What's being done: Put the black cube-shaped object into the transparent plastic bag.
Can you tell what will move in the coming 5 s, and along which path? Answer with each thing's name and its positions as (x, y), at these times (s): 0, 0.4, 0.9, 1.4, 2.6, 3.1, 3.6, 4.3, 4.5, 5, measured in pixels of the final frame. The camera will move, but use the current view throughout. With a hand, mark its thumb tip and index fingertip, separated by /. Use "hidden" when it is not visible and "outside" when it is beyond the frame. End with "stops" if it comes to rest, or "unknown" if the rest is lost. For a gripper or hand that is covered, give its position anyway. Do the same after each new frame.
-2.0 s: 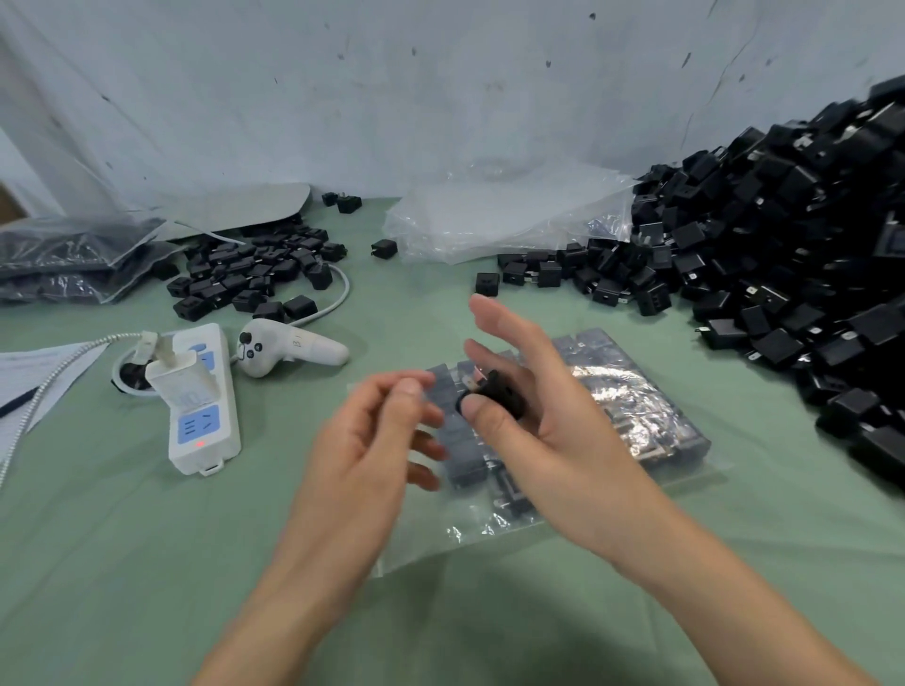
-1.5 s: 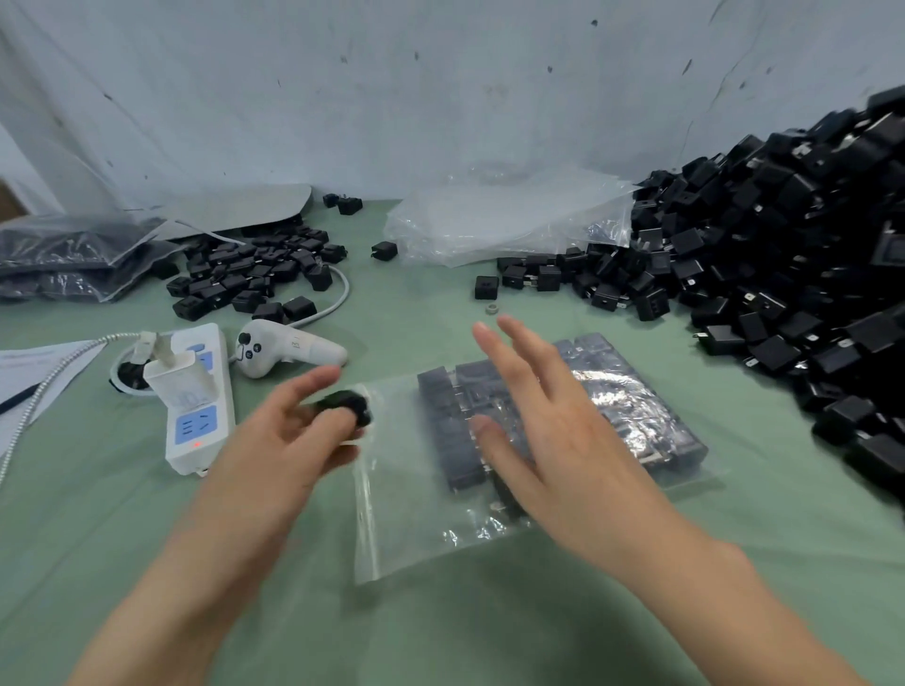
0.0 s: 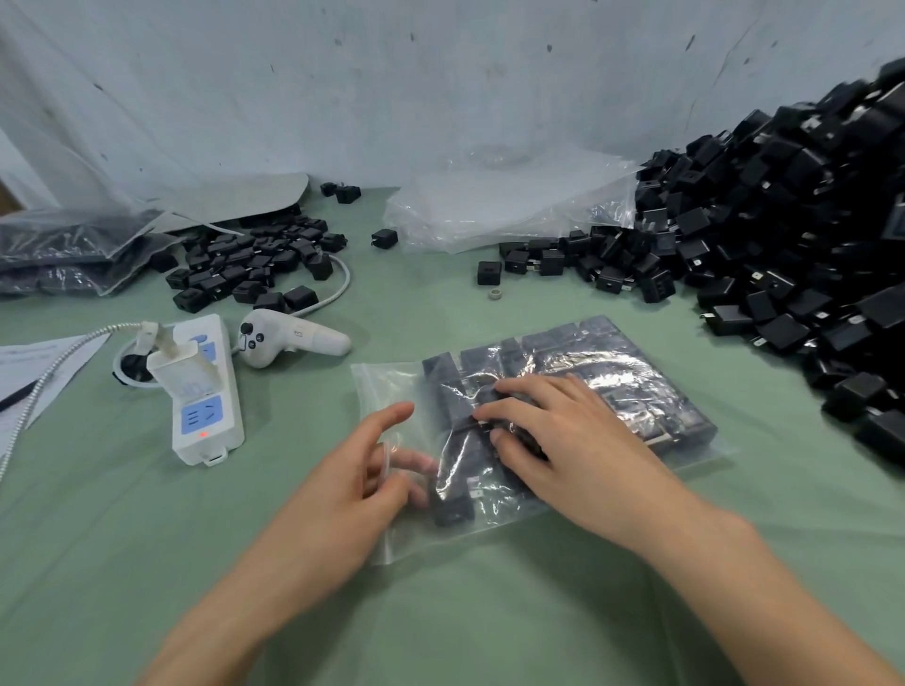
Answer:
black plug adapter: (451, 504) (464, 511) (475, 497) (483, 493) hidden hidden hidden hidden hidden hidden
handful of black plug adapters: hidden hidden hidden hidden (260, 280) (295, 266) (305, 270) (415, 323) (439, 350) (531, 361)
left hand: (401, 472)/(419, 409) (422, 451)/(416, 419) (446, 459)/(433, 419) (356, 379)/(360, 369) (296, 271)/(239, 259) (315, 273)/(270, 241) (316, 239)/(290, 241) (337, 222)/(395, 261) (328, 261)/(407, 273) (520, 292)/(480, 217)
right hand: (496, 428)/(471, 404) (497, 430)/(472, 405) (485, 466)/(466, 407) (477, 426)/(443, 367) (362, 286)/(363, 283) (360, 290)/(364, 283) (310, 275)/(309, 268) (458, 301)/(433, 297) (495, 326)/(472, 310) (556, 326)/(546, 303)

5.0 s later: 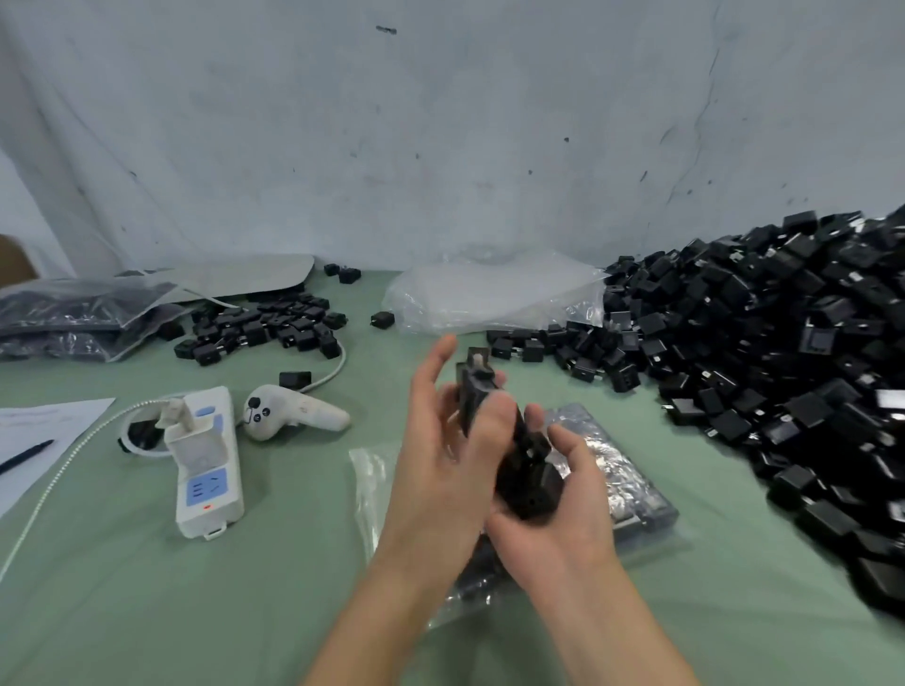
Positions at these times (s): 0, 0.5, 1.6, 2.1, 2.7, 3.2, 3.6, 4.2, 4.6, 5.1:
handful of black plug adapters: (518, 453) (532, 482) (568, 452) (552, 477) (548, 449) (539, 460) (541, 458) (538, 456) (535, 457) (513, 468)
black plug adapter: hidden hidden (492, 373) (347, 456) (361, 520) (392, 509) (397, 505) (408, 453) stops
black plug adapter: hidden hidden hidden hidden hidden hidden hidden hidden (515, 470) (481, 477)
left hand: (512, 405)/(481, 339) (525, 443)/(534, 419) (518, 354)/(525, 360) (362, 458)/(350, 434) (357, 490)/(367, 514) (352, 477)/(360, 467) (371, 475)/(381, 487) (385, 459)/(413, 477) (316, 455)/(332, 450) (502, 476)/(487, 450)
right hand: (538, 420)/(529, 399) (542, 441)/(521, 420) (586, 414)/(574, 411) (562, 430)/(535, 424) (541, 397)/(528, 405) (531, 407)/(517, 413) (533, 409)/(521, 412) (532, 411)/(518, 412) (535, 407)/(519, 411) (510, 414)/(501, 417)

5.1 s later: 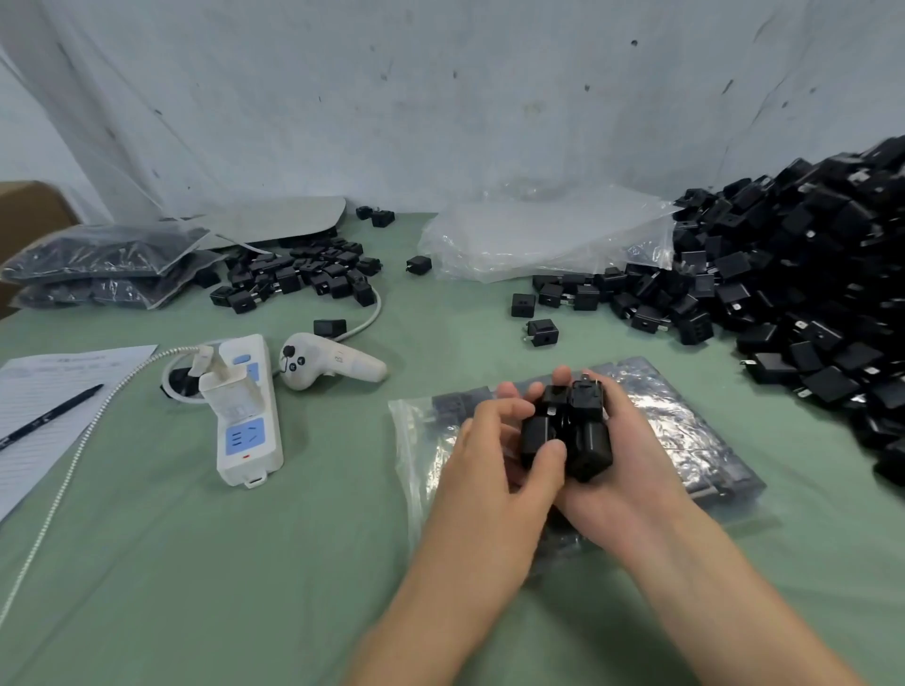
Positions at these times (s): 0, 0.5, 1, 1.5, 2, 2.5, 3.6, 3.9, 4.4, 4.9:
handful of black plug adapters: (571, 429) (611, 422) (610, 426) (607, 428) (602, 425) (567, 432) (599, 431) stops
black plug adapter: (537, 440) (392, 469) (436, 473) (456, 433) (456, 431) hidden hidden hidden hidden hidden
black plug adapter: hidden hidden hidden hidden (577, 409) (536, 412) (429, 491) (444, 491) (466, 464) (464, 461)
black plug adapter: hidden hidden hidden hidden (611, 399) (573, 406) (595, 402) (594, 402) (603, 397) (584, 398)
black plug adapter: hidden hidden hidden hidden (613, 450) (579, 461) (604, 452) (603, 453) (608, 449) (615, 446)
left hand: (561, 438)/(544, 409) (382, 444)/(384, 452) (402, 444)/(409, 427) (430, 427)/(431, 417) (387, 405)/(393, 374) (565, 430)/(547, 390) (411, 513)/(416, 506) (377, 467)/(390, 434) (434, 454)/(436, 442) (391, 444)/(406, 430)
right hand: (569, 368)/(559, 372) (605, 373)/(594, 373) (605, 377)/(588, 379) (601, 378)/(588, 380) (598, 372)/(583, 374) (556, 380)/(534, 384) (584, 367)/(574, 378) (584, 369)/(573, 378) (595, 365)/(581, 369) (589, 387)/(567, 369)

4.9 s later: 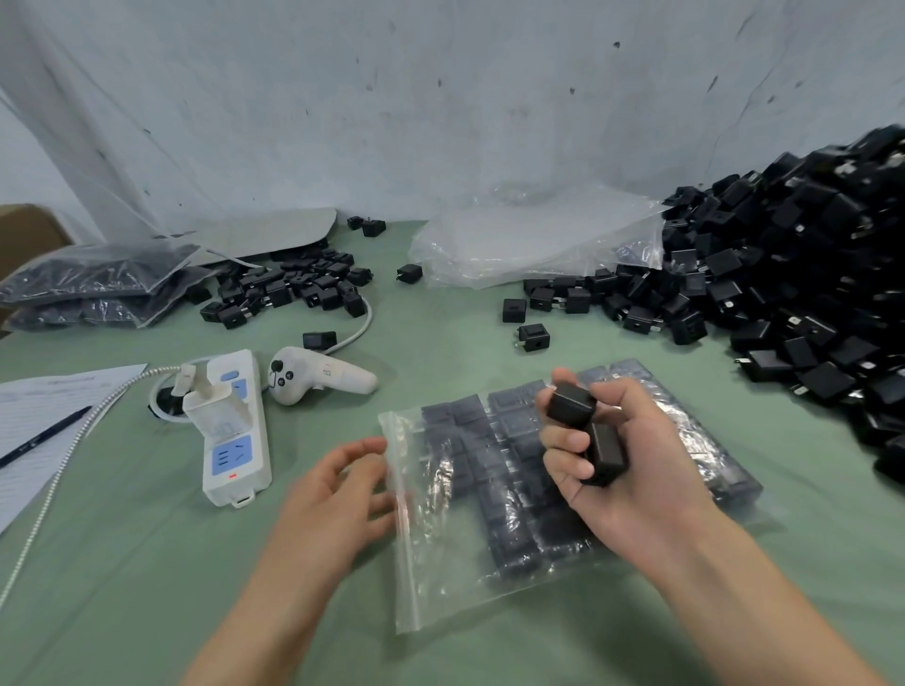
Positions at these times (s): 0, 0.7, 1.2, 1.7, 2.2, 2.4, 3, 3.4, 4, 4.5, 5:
black plug adapter: (571, 405) (483, 461) (352, 504) (408, 545) (441, 545) (454, 529) (469, 517) hidden hidden hidden hidden
black plug adapter: (605, 453) (542, 481) (574, 450) (569, 453) (567, 453) (570, 451) (568, 469) (536, 492) (459, 446) (392, 465) (385, 560)
left hand: (378, 458)/(393, 443) (469, 452)/(467, 429) (351, 499)/(348, 480) (401, 574)/(413, 517) (444, 560)/(428, 524) (445, 552)/(413, 527) (363, 491)/(370, 449) (538, 524)/(542, 463) (474, 487)/(469, 423) (402, 494)/(395, 457) (386, 605)/(395, 526)
right hand: (577, 393)/(554, 375) (469, 494)/(429, 410) (524, 432)/(500, 393) (533, 432)/(508, 403) (531, 436)/(505, 413) (536, 429)/(507, 412) (547, 423)/(511, 375) (521, 468)/(469, 382) (472, 440)/(451, 406) (469, 474)/(446, 417) (539, 466)/(506, 438)

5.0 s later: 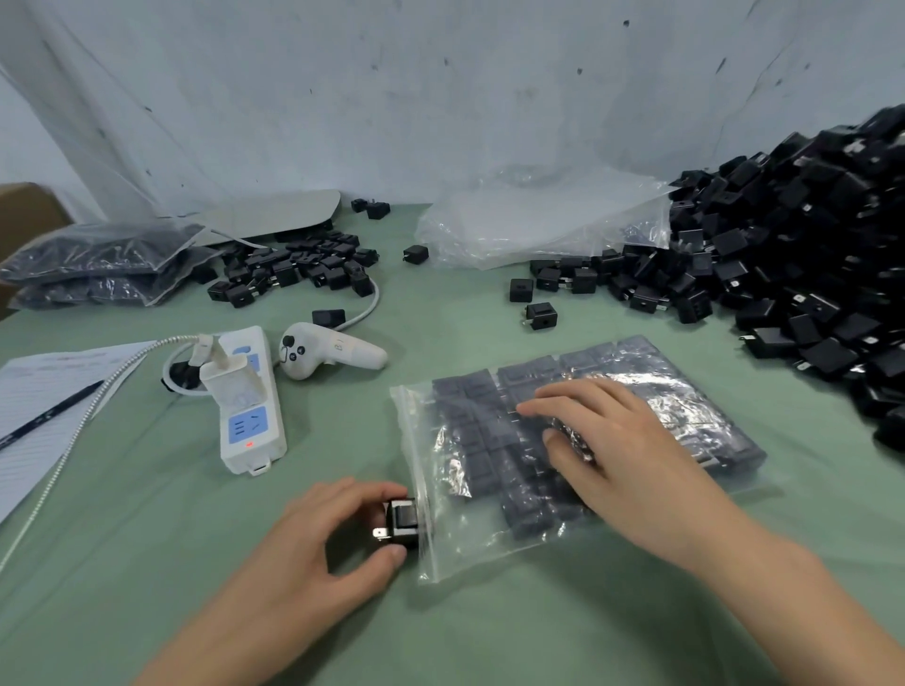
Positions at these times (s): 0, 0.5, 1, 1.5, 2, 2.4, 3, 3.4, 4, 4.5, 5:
black plug adapter: (403, 521) (420, 514) (462, 534) (491, 531) (492, 531) (495, 532) hidden hidden hidden hidden hidden
left hand: (406, 561)/(412, 489) (429, 549)/(429, 495) (414, 530)/(412, 503) (443, 534)/(443, 522) (456, 513)/(452, 488) (438, 488)/(461, 474) (565, 303)/(530, 266) (602, 295)/(545, 261) (602, 289)/(579, 270) (607, 284)/(579, 258) (605, 282)/(573, 259)
right hand: (552, 433)/(518, 408) (548, 431)/(513, 410) (526, 468)/(496, 440) (528, 500)/(494, 455) (515, 519)/(492, 457) (528, 491)/(504, 441) (680, 366)/(654, 341) (744, 333)/(715, 310) (758, 326)/(725, 308) (711, 322)/(680, 306) (698, 320)/(661, 305)

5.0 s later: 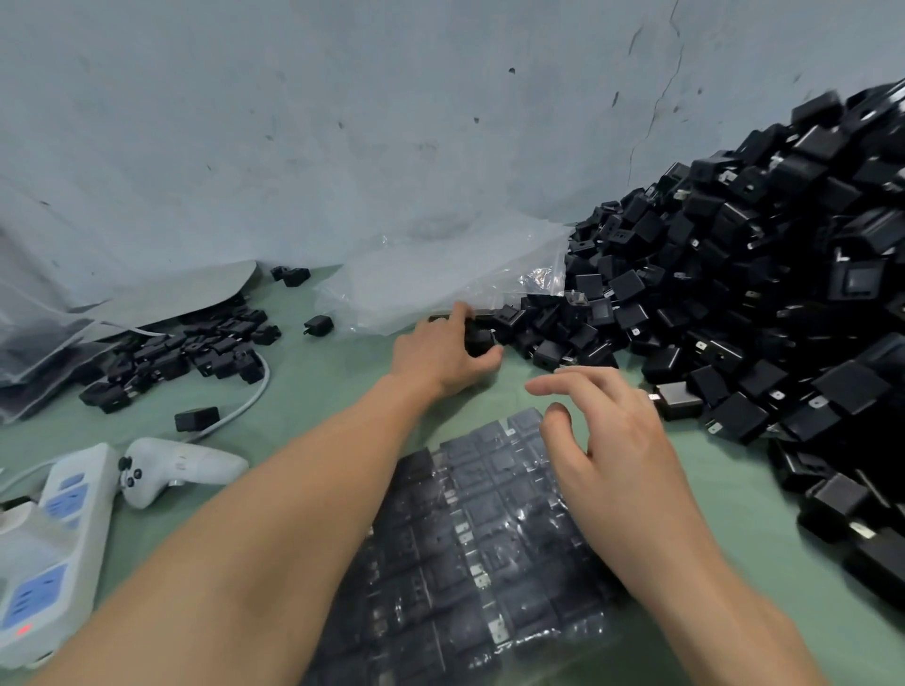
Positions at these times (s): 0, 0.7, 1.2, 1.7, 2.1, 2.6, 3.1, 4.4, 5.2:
handful of black plug adapters: (477, 337) (384, 426) (392, 484) (327, 530) (428, 485) (436, 498) (420, 508) (324, 576) (409, 516)
black plug adapter: hidden hidden hidden (157, 507) (139, 592) (215, 604) (249, 568) hidden hidden
black plug adapter: hidden hidden hidden hidden hidden hidden hidden (276, 524) (224, 584)
left hand: (501, 342)/(468, 318) (422, 424)/(384, 369) (425, 516)/(414, 420) (144, 490)/(230, 421) (166, 579)/(159, 557) (210, 597)/(231, 582) (235, 583)/(260, 561) (245, 493)/(286, 454) (212, 565)/(251, 575)
right hand: (555, 407)/(520, 387) (442, 392)/(371, 398) (425, 423)/(364, 431) (407, 428)/(360, 446) (438, 409)/(398, 422) (449, 420)/(407, 436) (438, 426)/(380, 453) (265, 475)/(280, 496) (388, 430)/(376, 428)

